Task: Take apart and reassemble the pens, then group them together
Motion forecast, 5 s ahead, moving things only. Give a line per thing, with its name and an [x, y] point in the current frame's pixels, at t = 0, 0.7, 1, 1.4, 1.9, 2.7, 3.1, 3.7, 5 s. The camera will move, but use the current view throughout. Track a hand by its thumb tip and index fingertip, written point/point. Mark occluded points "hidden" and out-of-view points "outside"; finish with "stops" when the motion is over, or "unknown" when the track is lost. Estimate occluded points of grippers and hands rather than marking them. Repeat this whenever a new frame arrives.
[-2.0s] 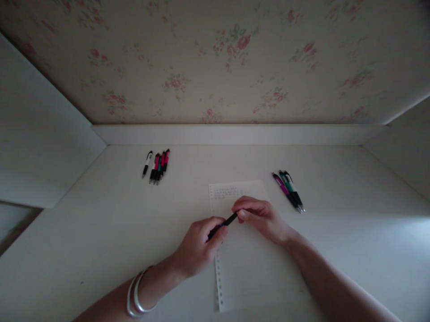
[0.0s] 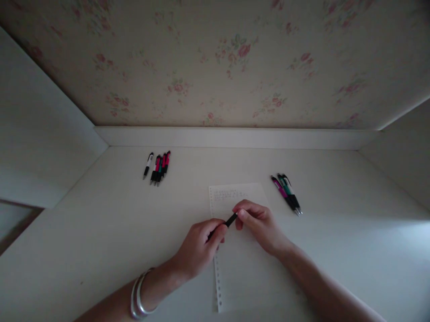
blue pen with black grip: [224, 226] [237, 222] [237, 223] [242, 226] [245, 215] [261, 197] [256, 194] [255, 194] [269, 199]
left hand: [226, 227]/[225, 242] [233, 236]/[229, 247] [230, 234]/[229, 245] [235, 241]/[237, 243] [232, 243]/[235, 245] [239, 268]/[246, 265] stops
right hand: [237, 211]/[232, 215] [250, 209]/[241, 199] [250, 204]/[242, 209] [246, 215]/[240, 210] [245, 212]/[242, 209] [239, 180]/[232, 200] [239, 194]/[238, 198] [239, 192]/[238, 198] [250, 182]/[248, 186]

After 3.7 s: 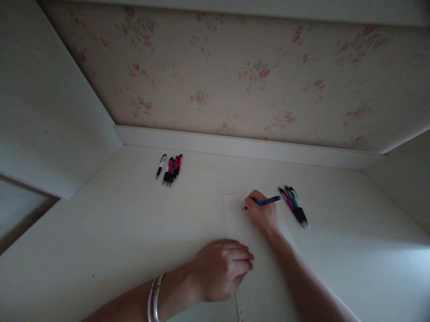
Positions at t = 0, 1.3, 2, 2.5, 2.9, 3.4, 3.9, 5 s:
blue pen with black grip: [264, 202] [279, 208] [280, 210] [299, 213] [287, 204] stops
white pen barrel with black clip: [161, 166] [161, 166] [161, 166] [161, 166] [161, 166] [161, 166] [160, 164] [251, 223]
sheet of lined paper: [266, 254] [266, 254] [266, 254] [266, 254] [266, 254] [266, 254] [266, 254] [257, 259]
left hand: [249, 273]/[253, 274] [250, 273]/[254, 273] [248, 272]/[256, 273] [250, 272]/[257, 274] [249, 272]/[257, 271] [233, 235]/[240, 235] [163, 170]/[155, 172] [237, 235]/[237, 240]
right hand: [248, 199]/[248, 205] [261, 190]/[257, 194] [282, 211]/[284, 200] [296, 222]/[292, 216] [289, 219]/[286, 214] [281, 223]/[277, 221] [284, 219]/[279, 219] [267, 231]/[263, 214]

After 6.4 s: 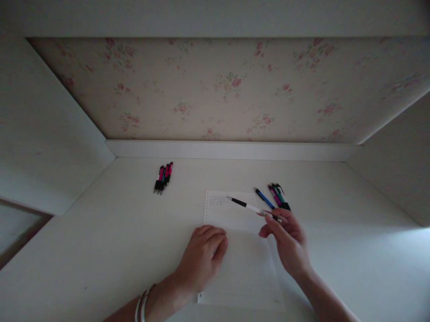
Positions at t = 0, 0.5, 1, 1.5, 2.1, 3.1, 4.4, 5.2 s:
white pen barrel with black clip: [254, 209] [240, 224] [199, 218] [214, 226] [215, 229] [216, 229] [215, 229] [213, 224]
left hand: [227, 241]/[232, 244] [228, 242]/[231, 236] [205, 223]/[211, 232] [216, 230]/[218, 228] [216, 229]/[219, 235] [216, 226]/[209, 244] [214, 225]/[209, 244] [209, 221]/[206, 240]
right hand: [268, 217]/[270, 215] [252, 232]/[254, 229] [231, 243]/[224, 234] [234, 218]/[234, 233] [235, 218]/[241, 233] [236, 216]/[239, 230] [235, 221]/[233, 220] [244, 212]/[241, 215]

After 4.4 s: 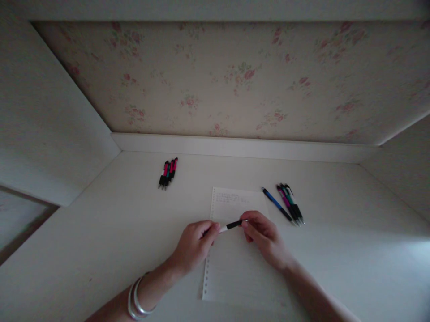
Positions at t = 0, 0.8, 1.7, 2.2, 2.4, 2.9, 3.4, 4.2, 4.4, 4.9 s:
white pen barrel with black clip: [222, 229] [220, 223] [218, 221] [229, 239] [228, 236] [227, 235] [230, 239] stops
sheet of lined paper: [243, 242] [243, 242] [257, 247] stops
black rubber pen grip: hidden hidden hidden [249, 218] [264, 207] [245, 215] stops
left hand: [220, 224]/[214, 244] [216, 220]/[212, 239] [217, 222]/[218, 225] [228, 240]/[232, 246] [227, 237]/[230, 245] [227, 237]/[230, 240] [230, 244]/[231, 249] [227, 238]/[231, 256] stops
right hand: [243, 221]/[241, 220] [253, 213]/[249, 215] [254, 222]/[249, 216] [247, 218]/[243, 229] [262, 209]/[259, 216] [243, 217]/[250, 228] [237, 226]/[238, 242] [237, 228]/[230, 219] [233, 230]/[235, 223] [236, 230]/[235, 211]

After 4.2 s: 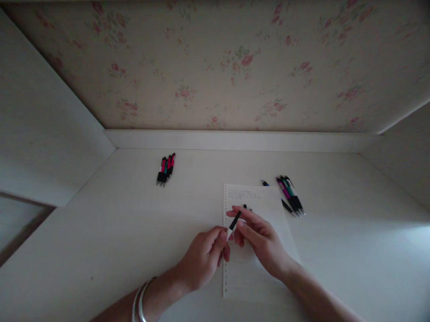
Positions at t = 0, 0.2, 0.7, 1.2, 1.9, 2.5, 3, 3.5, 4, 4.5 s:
white pen barrel with black clip: [228, 233] [230, 233] [229, 233] [231, 235] [230, 236] [230, 237] [230, 237] [231, 238] [231, 238] [232, 242]
black pen front tube: [235, 220] [238, 219] [236, 219] [235, 222] [234, 222] [234, 223] [237, 220] [245, 215] [256, 203] [238, 209]
left hand: [227, 232]/[232, 249] [228, 233]/[230, 252] [227, 232]/[233, 252] [231, 239]/[238, 247] [230, 239]/[233, 252] [230, 241]/[234, 251] [229, 241]/[234, 251] [230, 242]/[235, 250] [230, 243]/[234, 251] [229, 247]/[234, 255]
right hand: [237, 222]/[230, 214] [234, 224]/[235, 217] [236, 224]/[235, 205] [234, 225]/[230, 215] [236, 223]/[233, 211] [235, 224]/[232, 208] [238, 220]/[235, 208] [247, 217]/[244, 203] [258, 203]/[256, 197] [240, 220]/[235, 222]

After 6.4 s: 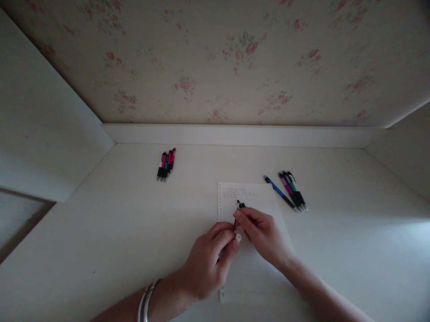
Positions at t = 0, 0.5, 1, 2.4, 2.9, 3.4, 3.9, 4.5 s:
white pen barrel with black clip: [237, 238] [234, 233] [233, 222] [224, 225] [216, 212] [218, 213] [223, 212] [219, 210]
thin ink refill: [235, 223] [232, 218] [233, 211] [226, 212] [226, 212] [226, 214] [227, 211] [227, 211]
small metal spring: hidden [250, 200] hidden [235, 211] stops
left hand: [236, 242]/[242, 243] [233, 234]/[235, 246] [233, 224]/[235, 234] [220, 228]/[221, 219] [212, 219]/[209, 214] [219, 220]/[218, 220] [222, 225]/[222, 218] [223, 222]/[218, 225]
right hand: [236, 212]/[238, 228] [252, 197]/[251, 207] [238, 210]/[244, 220] [231, 221]/[230, 228] [238, 211]/[236, 211] [229, 210]/[224, 210] [264, 209]/[260, 204] [270, 212]/[266, 210]

